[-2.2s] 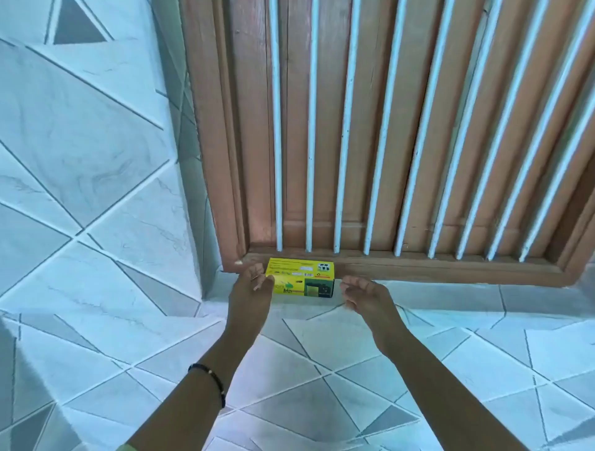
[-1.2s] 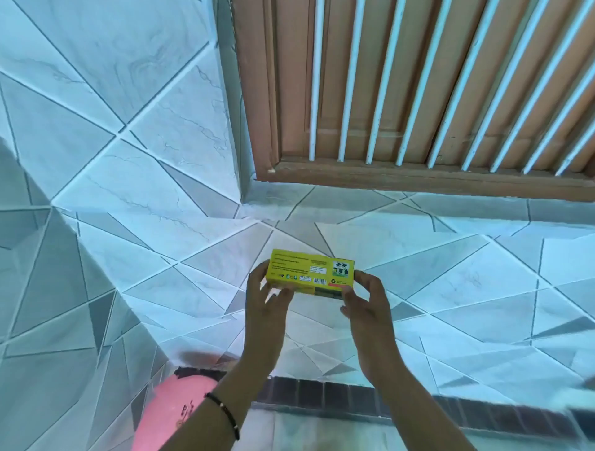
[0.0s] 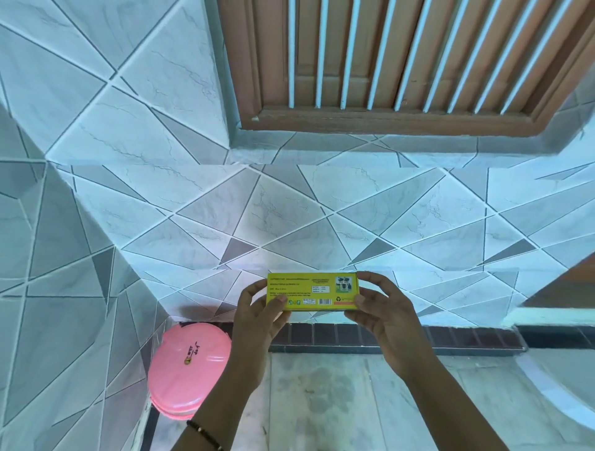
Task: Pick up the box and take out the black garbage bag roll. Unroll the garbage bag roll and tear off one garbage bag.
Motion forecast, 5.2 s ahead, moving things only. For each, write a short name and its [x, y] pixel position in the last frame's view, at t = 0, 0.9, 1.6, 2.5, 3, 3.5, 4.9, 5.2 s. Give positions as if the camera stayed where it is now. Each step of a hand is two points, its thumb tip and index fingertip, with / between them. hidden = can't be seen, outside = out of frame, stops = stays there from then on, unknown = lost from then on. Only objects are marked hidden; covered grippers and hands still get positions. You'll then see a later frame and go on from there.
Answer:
yellow cardboard box: [312, 291] [323, 283] [312, 282] [356, 248] [306, 164] [315, 117] [316, 130] [316, 130]
black garbage bag roll: hidden hidden hidden [383, 283] [396, 235] [401, 218] [345, 267] [341, 285]
left hand: [288, 296]/[276, 284] [294, 280]/[286, 269] [289, 279]/[283, 276] [345, 234]/[329, 205] [280, 156]/[266, 152] [298, 96]/[291, 110] [341, 267]/[343, 265] [331, 275]/[334, 282]
right hand: [354, 299]/[354, 278] [364, 289]/[358, 267] [368, 288]/[356, 274] [362, 291]/[365, 268] [413, 258]/[415, 245] [414, 242]/[418, 229] [355, 274]/[350, 267] [346, 289]/[341, 281]

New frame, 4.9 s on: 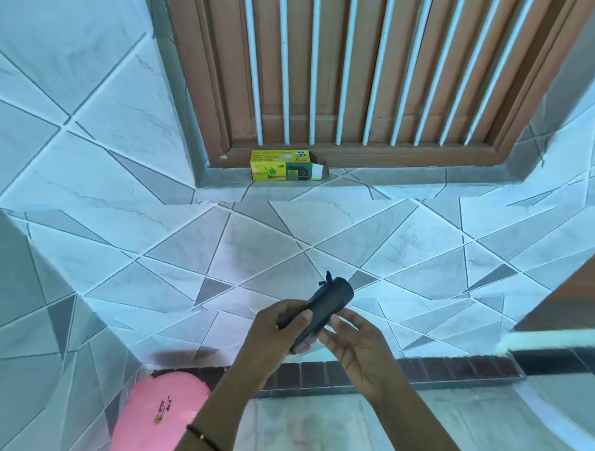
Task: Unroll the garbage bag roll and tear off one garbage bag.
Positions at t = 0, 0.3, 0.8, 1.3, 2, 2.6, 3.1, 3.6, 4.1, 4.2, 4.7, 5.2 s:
black garbage bag roll: [318, 312] [313, 333] [338, 363] [351, 369] [337, 366] [357, 354] [343, 359] [347, 364] [349, 368] [347, 368] [339, 372] [359, 380]
single black garbage bag: hidden hidden [298, 344] [281, 347] [301, 363] [286, 349] [288, 370] [289, 386] [270, 362] [267, 362] [290, 423] [290, 406]
left hand: [312, 313]/[315, 309] [302, 322]/[305, 330] [282, 329]/[290, 339] [224, 312]/[243, 321] [317, 359]/[309, 345] [247, 334]/[235, 322] [312, 384]/[293, 314] [275, 341]/[288, 334] [235, 338]/[245, 335] [232, 337]/[242, 330] [322, 387]/[325, 353] [278, 343]/[288, 341]
right hand: [328, 319]/[324, 310] [319, 337]/[314, 327] [327, 344]/[310, 342] [348, 333]/[328, 332] [324, 340]/[311, 340] [339, 339]/[332, 335] [328, 338]/[320, 332] [337, 342]/[328, 343] [341, 345]/[331, 343] [343, 346]/[330, 344] [331, 348]/[318, 351] [335, 355]/[328, 350]

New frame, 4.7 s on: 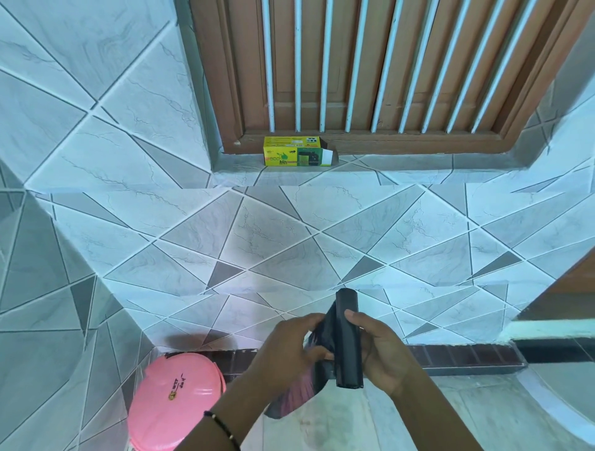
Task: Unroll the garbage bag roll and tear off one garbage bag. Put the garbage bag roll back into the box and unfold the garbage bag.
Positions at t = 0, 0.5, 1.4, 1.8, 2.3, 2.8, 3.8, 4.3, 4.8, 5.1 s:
black garbage bag roll: [348, 338] [366, 345] [360, 364] [366, 362] [356, 359] [347, 349] [377, 291] [369, 252] [379, 199] [367, 175]
single black garbage bag: [302, 383] [302, 369] [325, 390] [310, 390] [291, 380] [289, 394] [283, 355] [323, 319] [290, 252] [268, 234]
left hand: [332, 352]/[334, 323] [291, 313]/[299, 313] [337, 333]/[330, 321] [333, 334]/[323, 343] [313, 311]/[317, 323] [305, 302]/[315, 309] [354, 305]/[337, 275] [353, 259]/[354, 243] [318, 163]/[309, 152] [299, 155]/[298, 125]
right hand: [340, 316]/[328, 320] [344, 322]/[337, 320] [334, 328]/[324, 327] [336, 328]/[332, 324] [333, 330]/[332, 324] [326, 318]/[330, 312] [383, 262]/[386, 266] [386, 257]/[388, 243] [392, 201]/[392, 199] [377, 175]/[380, 175]

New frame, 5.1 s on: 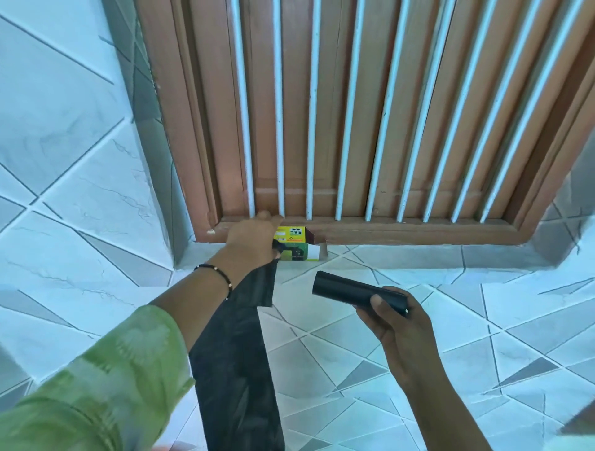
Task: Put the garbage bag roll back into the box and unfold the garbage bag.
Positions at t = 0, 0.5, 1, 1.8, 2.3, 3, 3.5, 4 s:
yellow cardboard box: [283, 242] [291, 255] [303, 312] [317, 443] outside [256, 439] [244, 436] [263, 427]
black garbage bag roll: [360, 294] [371, 267] [411, 330] outside outside outside [304, 435] hidden
single black garbage bag: [234, 358] [290, 350] [275, 444] outside outside outside outside outside
left hand: [279, 253]/[280, 217] [292, 277]/[293, 234] [305, 336]/[302, 286] outside/[315, 417] outside/[292, 421] [202, 430]/[219, 445] [193, 425]/[223, 442] [210, 409]/[246, 423]
right hand: [373, 298]/[377, 293] [370, 283]/[397, 265] [410, 347]/[446, 334] outside outside outside/[345, 445] outside outside

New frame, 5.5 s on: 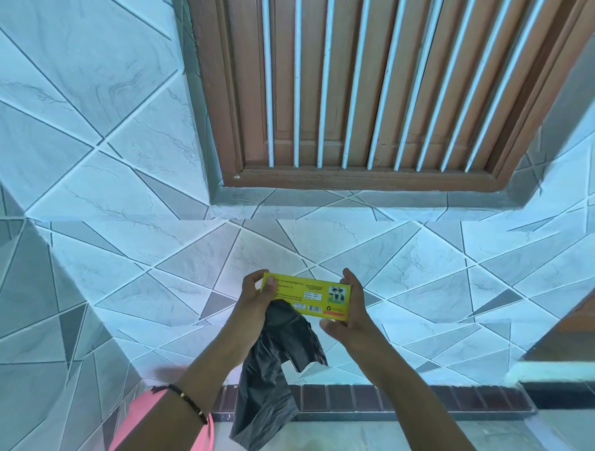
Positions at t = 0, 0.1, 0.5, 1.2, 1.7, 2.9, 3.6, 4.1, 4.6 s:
yellow cardboard box: [307, 297] [308, 289] [322, 253] [300, 189] stops
single black garbage bag: [271, 370] [272, 364] [284, 341] [278, 263] [283, 247] [354, 345] [308, 393] [300, 370] [308, 376]
left hand: [272, 273]/[276, 269] [276, 266]/[274, 266] [299, 256]/[299, 243] [284, 188]/[284, 179] [282, 188]/[277, 176] [323, 302]/[326, 298] [296, 324]/[295, 326] [284, 313]/[284, 312] [300, 319]/[299, 321]
right hand: [320, 319]/[339, 266] [329, 314]/[337, 267] [342, 270]/[348, 243] [316, 199]/[318, 182] [318, 197]/[326, 177] [361, 328]/[348, 318] [319, 334]/[311, 325] [312, 345]/[309, 333] [322, 338]/[319, 330]

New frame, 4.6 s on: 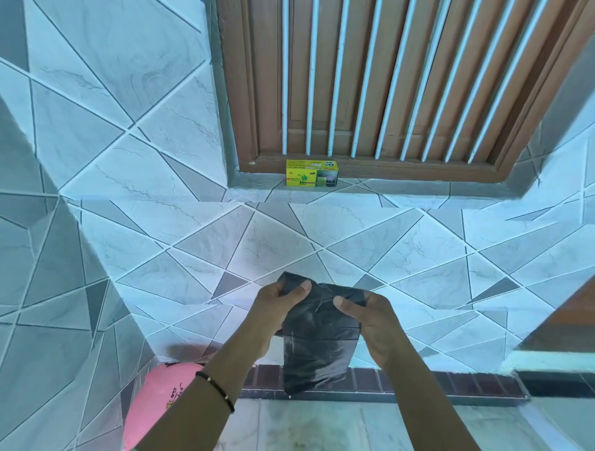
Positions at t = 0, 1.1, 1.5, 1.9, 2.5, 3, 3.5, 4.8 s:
single black garbage bag: [319, 332] [320, 345] [322, 328] [321, 317] [331, 339] [311, 323] [324, 307] [313, 332]
left hand: [313, 283]/[311, 287] [310, 299]/[312, 299] [307, 316]/[310, 307] [304, 310]/[306, 309] [310, 323]/[314, 324] [284, 301]/[293, 311] [287, 323]/[289, 326] [273, 303]/[281, 299]
right hand: [332, 300]/[329, 295] [338, 302]/[333, 299] [335, 310]/[330, 307] [332, 311]/[328, 313] [324, 302]/[322, 321] [334, 307]/[337, 315] [363, 291]/[361, 291] [361, 304]/[357, 307]

